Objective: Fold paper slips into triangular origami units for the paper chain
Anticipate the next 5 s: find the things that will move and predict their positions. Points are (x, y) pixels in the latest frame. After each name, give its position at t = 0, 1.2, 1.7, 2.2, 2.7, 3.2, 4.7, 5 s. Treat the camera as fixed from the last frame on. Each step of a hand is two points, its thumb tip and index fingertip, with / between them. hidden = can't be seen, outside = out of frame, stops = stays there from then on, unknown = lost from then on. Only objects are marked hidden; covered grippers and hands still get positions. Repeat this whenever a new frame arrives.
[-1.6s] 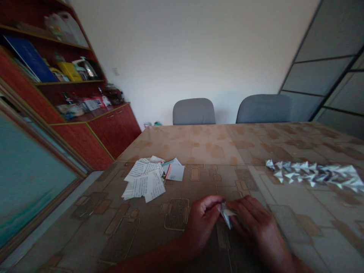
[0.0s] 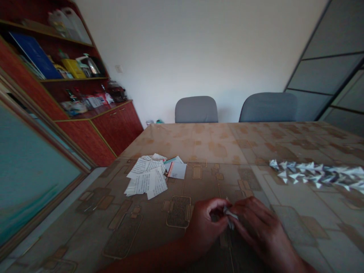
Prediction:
left hand: (229, 219)/(234, 211) (227, 213)/(231, 215) (228, 213)/(230, 216) (227, 208)/(226, 209) (225, 214)/(229, 204) (225, 215)/(230, 202) (227, 206)/(227, 210) (228, 209)/(227, 214)
right hand: (235, 216)/(229, 217) (233, 213)/(230, 213) (235, 210)/(231, 207) (233, 208)/(235, 215) (234, 213)/(231, 216) (232, 210)/(229, 215) (234, 208)/(231, 213) (231, 212)/(233, 220)

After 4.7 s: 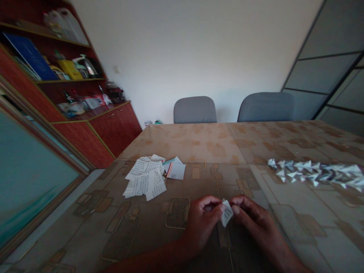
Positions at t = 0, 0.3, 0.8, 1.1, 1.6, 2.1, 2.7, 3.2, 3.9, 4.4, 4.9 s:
left hand: (226, 206)/(226, 210) (227, 209)/(226, 213) (226, 209)/(225, 214) (229, 213)/(229, 217) (233, 220)/(232, 214) (231, 218)/(230, 217) (229, 216)/(223, 208) (228, 215)/(225, 213) (230, 215)/(221, 211) (228, 212)/(225, 217) (232, 217)/(229, 215)
right hand: (233, 208)/(230, 213) (230, 212)/(232, 220) (231, 209)/(229, 212) (229, 211)/(231, 213) (229, 209)/(233, 216) (230, 215)/(228, 215) (228, 214)/(229, 216) (229, 211)/(231, 219) (227, 210)/(230, 218) (231, 207)/(232, 196) (234, 202)/(234, 207)

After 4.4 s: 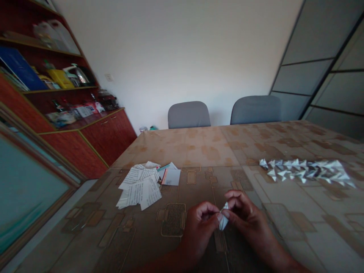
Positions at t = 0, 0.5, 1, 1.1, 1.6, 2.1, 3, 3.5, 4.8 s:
small folded paper origami piece: (224, 217) (225, 213) (222, 210) (222, 211) (220, 205) (220, 204) (219, 204) (219, 204) (218, 201)
left hand: (223, 215)/(221, 221) (227, 220)/(225, 218) (218, 207)/(217, 214) (219, 207)/(217, 215) (221, 206)/(219, 207) (216, 198)/(215, 207) (221, 206)/(217, 205) (215, 197)/(213, 204) (219, 208)/(215, 203)
right hand: (225, 210)/(226, 198) (227, 204)/(229, 210) (226, 209)/(226, 209) (225, 210)/(229, 218) (227, 208)/(229, 218) (226, 208)/(231, 222) stops

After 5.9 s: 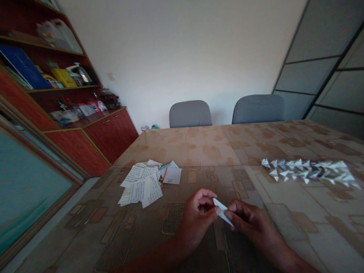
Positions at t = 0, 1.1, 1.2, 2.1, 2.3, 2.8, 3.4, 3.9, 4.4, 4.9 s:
left hand: (221, 209)/(215, 199) (219, 211)/(220, 207) (218, 216)/(222, 212) (218, 213)/(218, 216) (216, 212)/(217, 214) (217, 212)/(217, 212) (218, 214)/(219, 214) (219, 221)/(219, 215) (218, 212)/(218, 214) (217, 208)/(215, 214)
right hand: (225, 211)/(232, 226) (228, 213)/(224, 217) (227, 212)/(225, 217) (225, 215)/(226, 220) (225, 212)/(226, 218) (227, 211)/(228, 214) (232, 208)/(232, 213) (227, 217)/(226, 223) (225, 213)/(226, 218) (224, 216)/(223, 212)

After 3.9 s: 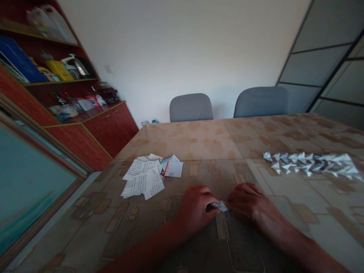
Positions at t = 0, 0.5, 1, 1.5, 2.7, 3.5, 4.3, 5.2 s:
small folded paper origami piece: (221, 206) (222, 203) (222, 202) (222, 198) (226, 200) (225, 200) (220, 200) (221, 212)
left hand: (220, 212)/(220, 206) (220, 204)/(219, 206) (219, 200)/(217, 205) (215, 197)/(216, 200) (220, 205)/(223, 204) (219, 199)/(222, 193) (219, 199)/(220, 198) (218, 207)/(225, 204)
right hand: (228, 209)/(227, 214) (226, 205)/(227, 209) (226, 208)/(225, 204) (239, 193)/(240, 202) (235, 205)/(231, 198) (233, 200)/(235, 205) (230, 203)/(230, 207) (228, 209)/(227, 213)

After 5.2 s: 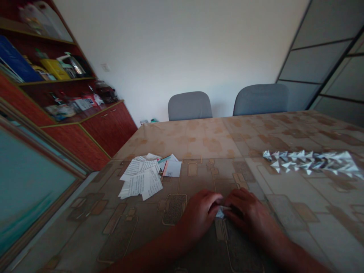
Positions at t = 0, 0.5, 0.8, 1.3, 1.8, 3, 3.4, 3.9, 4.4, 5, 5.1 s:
left hand: (217, 207)/(224, 203) (215, 214)/(216, 210) (216, 213)/(216, 212) (216, 214)/(216, 211) (216, 214)/(216, 213) (219, 217)/(216, 217) (217, 212)/(214, 209) (219, 218)/(214, 223) (217, 236)/(219, 220) (215, 232)/(217, 220) (215, 232)/(217, 221)

